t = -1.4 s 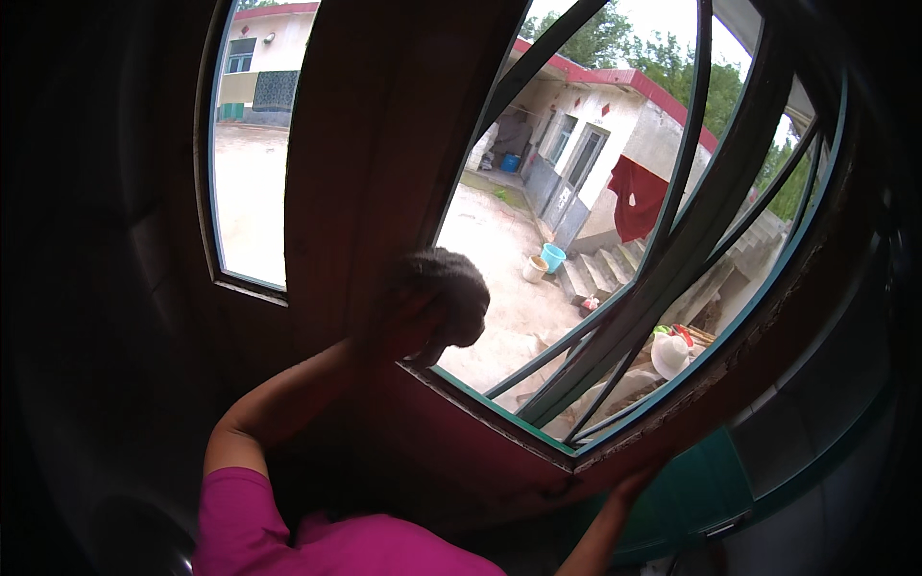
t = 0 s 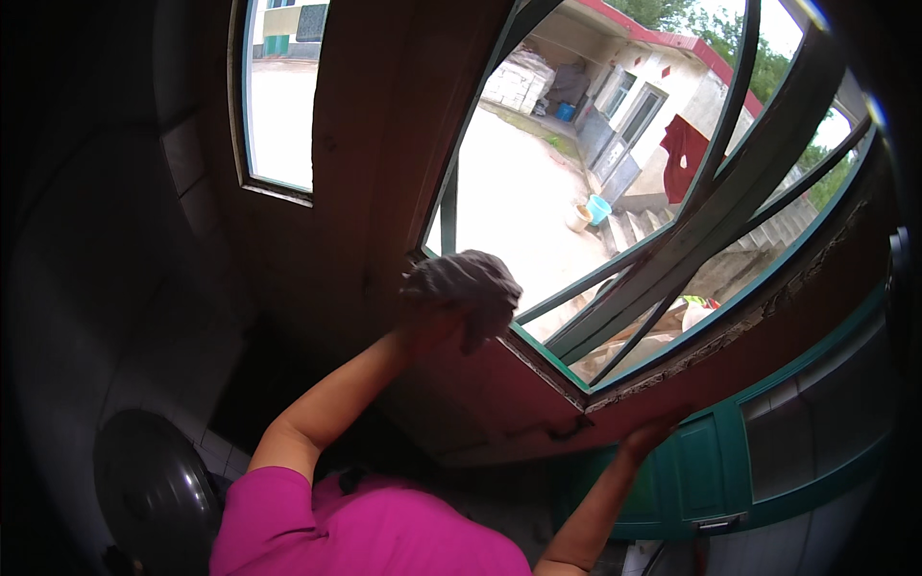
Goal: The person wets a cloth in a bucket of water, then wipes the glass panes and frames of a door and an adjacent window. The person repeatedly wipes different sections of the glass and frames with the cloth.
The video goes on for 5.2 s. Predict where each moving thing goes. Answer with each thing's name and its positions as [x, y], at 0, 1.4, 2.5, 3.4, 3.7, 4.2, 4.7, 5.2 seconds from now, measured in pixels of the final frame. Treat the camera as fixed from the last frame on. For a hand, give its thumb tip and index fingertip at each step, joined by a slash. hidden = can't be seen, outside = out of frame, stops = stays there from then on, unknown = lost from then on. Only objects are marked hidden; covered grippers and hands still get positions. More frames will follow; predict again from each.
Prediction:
gray cloth: [468, 291] [544, 226] [619, 100] outside [466, 215] [543, 117] hidden hidden
reddish wooden door with glass pane: [533, 310] [545, 280] [553, 251] stops
left hand: [463, 305]/[468, 296] [559, 194]/[565, 193] [650, 124]/[649, 108] outside [496, 271]/[493, 244] [574, 156]/[557, 137] unknown
right hand: [682, 411]/[681, 394] [674, 407]/[697, 401] [661, 396]/[665, 385] [649, 408]/[654, 398] [658, 398]/[661, 382] [649, 396]/[656, 380] [626, 404]/[635, 403] [624, 397]/[630, 395]

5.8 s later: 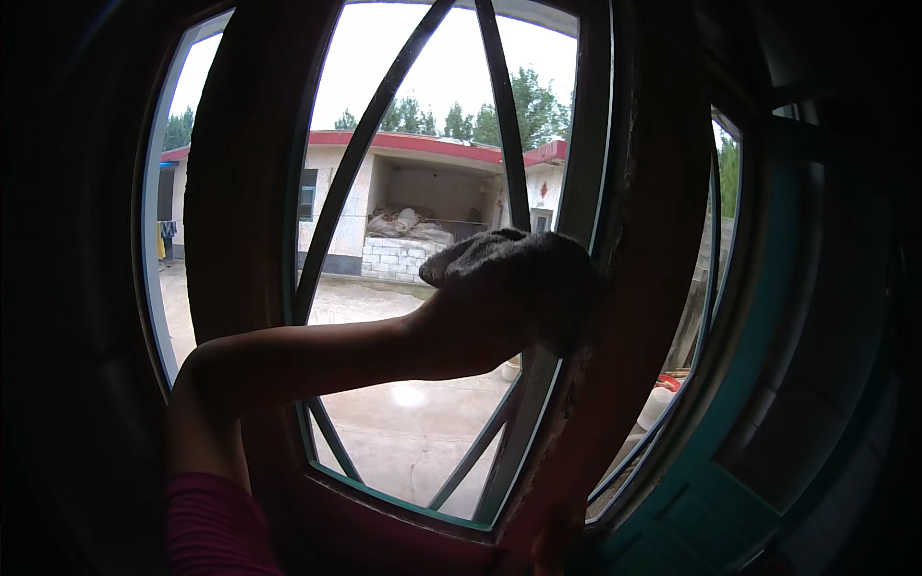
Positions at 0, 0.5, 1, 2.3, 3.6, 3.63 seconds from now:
gray cloth: [526, 274] [465, 322] [416, 361] [472, 390] [425, 480] [411, 521]
reddish wooden door with glass pane: [418, 425] [417, 425] [428, 444] [422, 461] [412, 440] [412, 445]
left hand: [563, 330]/[571, 302] outside [434, 355]/[451, 327] [461, 420]/[480, 398] [430, 513]/[442, 503] [430, 519]/[441, 511]
right hand: [544, 516]/[561, 497] [553, 513]/[568, 498] [555, 521]/[564, 504] [571, 512]/[588, 489] [569, 517]/[591, 500] [574, 515]/[593, 498]

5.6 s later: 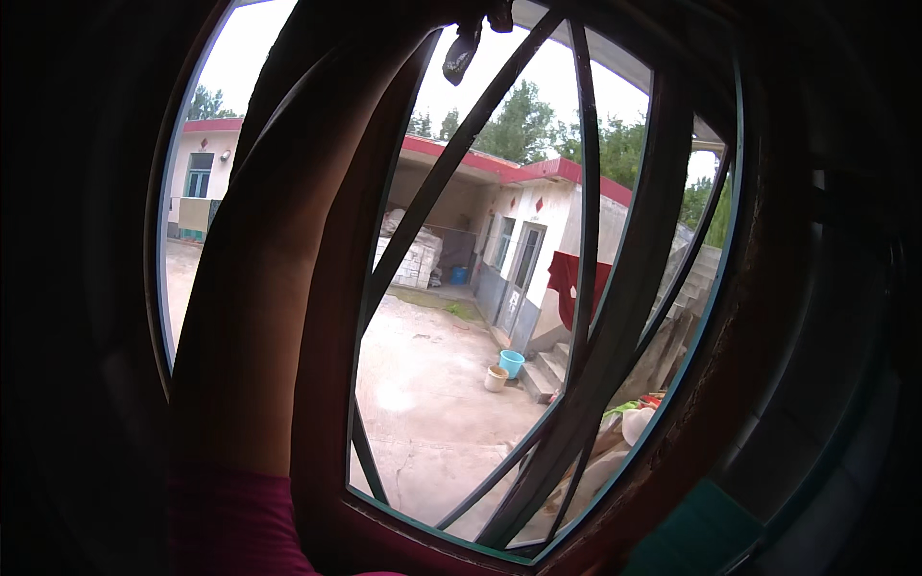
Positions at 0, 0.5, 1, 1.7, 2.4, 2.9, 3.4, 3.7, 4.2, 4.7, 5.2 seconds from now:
gray cloth: [473, 29] [570, 115] [670, 258] [610, 348] [554, 414] [541, 475] [620, 268] [641, 142] [416, 521] [482, 381] [437, 357]
reddish wooden door with glass pane: [468, 454] [459, 463] [463, 450] [464, 448] [450, 483] [454, 429] [468, 467] [439, 459] [454, 459] [456, 450] [461, 449]
left hand: outside [686, 16]/[675, 10] [672, 309]/[700, 278] [656, 2]/outside [565, 451]/[582, 433] [537, 504]/[570, 509] outside [635, 104]/[635, 90] [433, 545]/[447, 537] [498, 417]/[513, 403] outside
right hand: [595, 549]/[604, 539] [587, 549]/[599, 537] [592, 538]/[604, 521] [577, 545]/[590, 528] [592, 535]/[601, 517] [595, 527]/[603, 510] [579, 561]/[593, 541] [575, 552]/[595, 531] [579, 537]/[605, 516] [597, 541]/[605, 517] [588, 543]/[597, 536]

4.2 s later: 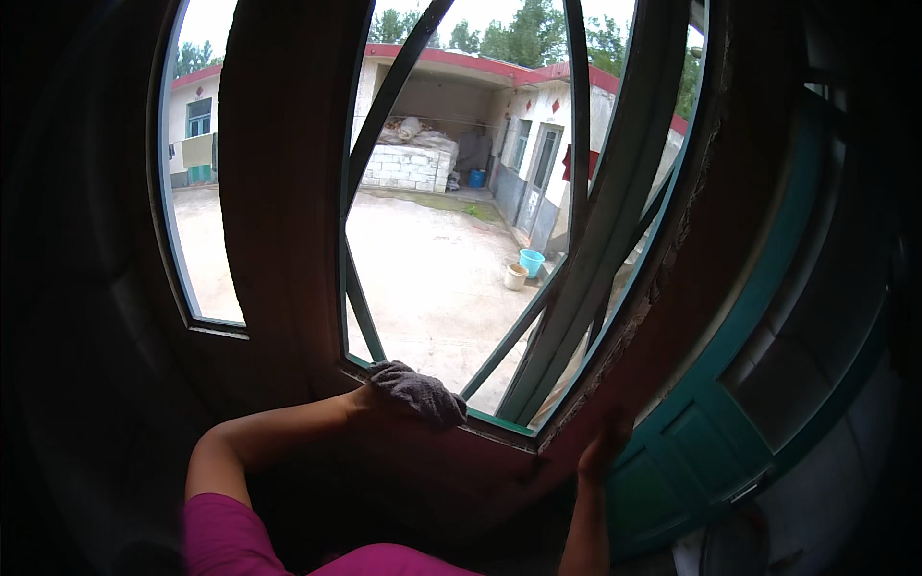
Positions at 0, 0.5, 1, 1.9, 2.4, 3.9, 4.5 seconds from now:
gray cloth: [419, 393] [470, 212] [424, 191] [351, 162] [361, 351] hidden [515, 392]
left hand: [437, 420]/[451, 412] [488, 249]/[504, 235] unknown
right hand: [589, 422]/[616, 401] [607, 428]/[616, 402] [599, 435]/[608, 429] [617, 418]/[621, 399] [612, 410]/[621, 391] [586, 433]/[604, 422] [604, 400]/[595, 392]

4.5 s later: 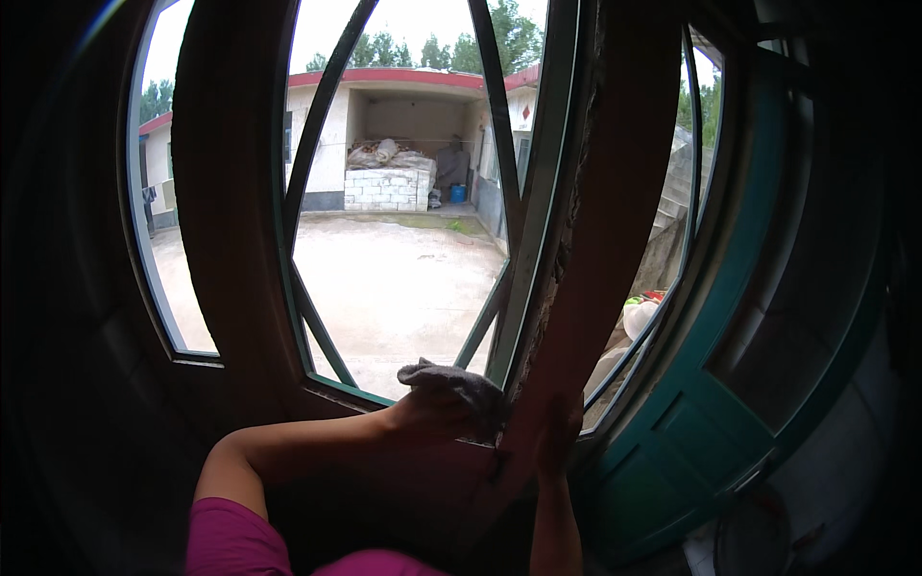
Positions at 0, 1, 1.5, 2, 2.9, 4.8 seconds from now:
gray cloth: [461, 392] [425, 339] [401, 301] [360, 182] [269, 305] outside
reddish wooden door with glass pane: [401, 338] [418, 341] [424, 371] [427, 343] [420, 346] [474, 376]
left hand: [468, 423]/[485, 414] outside [454, 328]/[464, 325] [384, 213]/[387, 186] [302, 315]/[294, 289] outside
right hand: [560, 396]/[557, 389] [559, 432]/[569, 420] [562, 418]/[575, 404] [571, 425]/[591, 401] [580, 410]/[597, 395] [623, 368]/[626, 375]

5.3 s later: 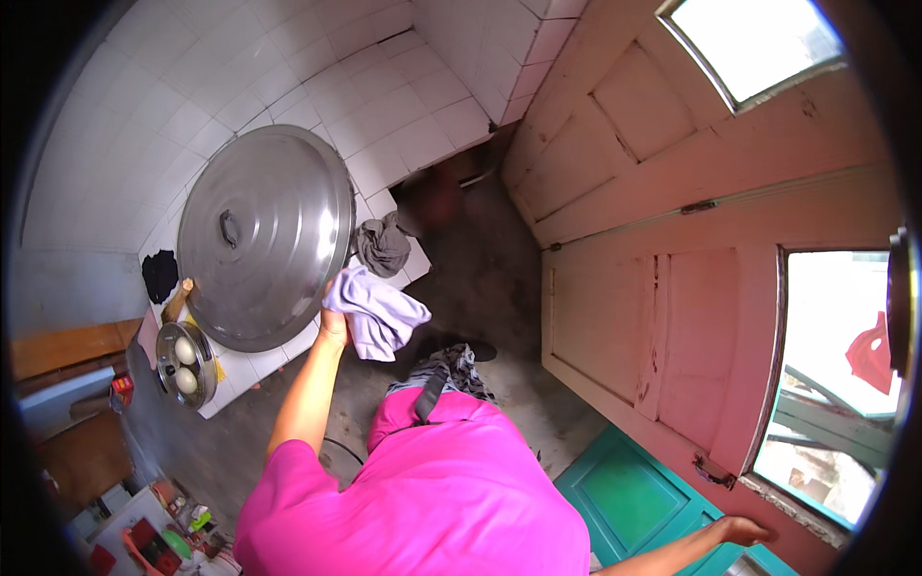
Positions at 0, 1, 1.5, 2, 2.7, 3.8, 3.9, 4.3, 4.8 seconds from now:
light purple cloth: [377, 311] [798, 264] hidden hidden hidden hidden hidden hidden hidden
reddish wooden door with glass pane: [764, 372] [805, 359] [810, 335] [807, 330] [821, 346] [805, 360] [812, 359] [817, 343] [800, 311]
left hand: [340, 275]/[354, 268] [780, 333]/[801, 308] unknown
right hand: [775, 534]/[768, 520] [746, 521]/[750, 510] [730, 515]/[735, 509] [729, 502]/[730, 503] [754, 499]/[756, 484] [777, 491]/[780, 473] [776, 494]/[778, 478] [753, 491]/[754, 478] [737, 484]/[747, 483]

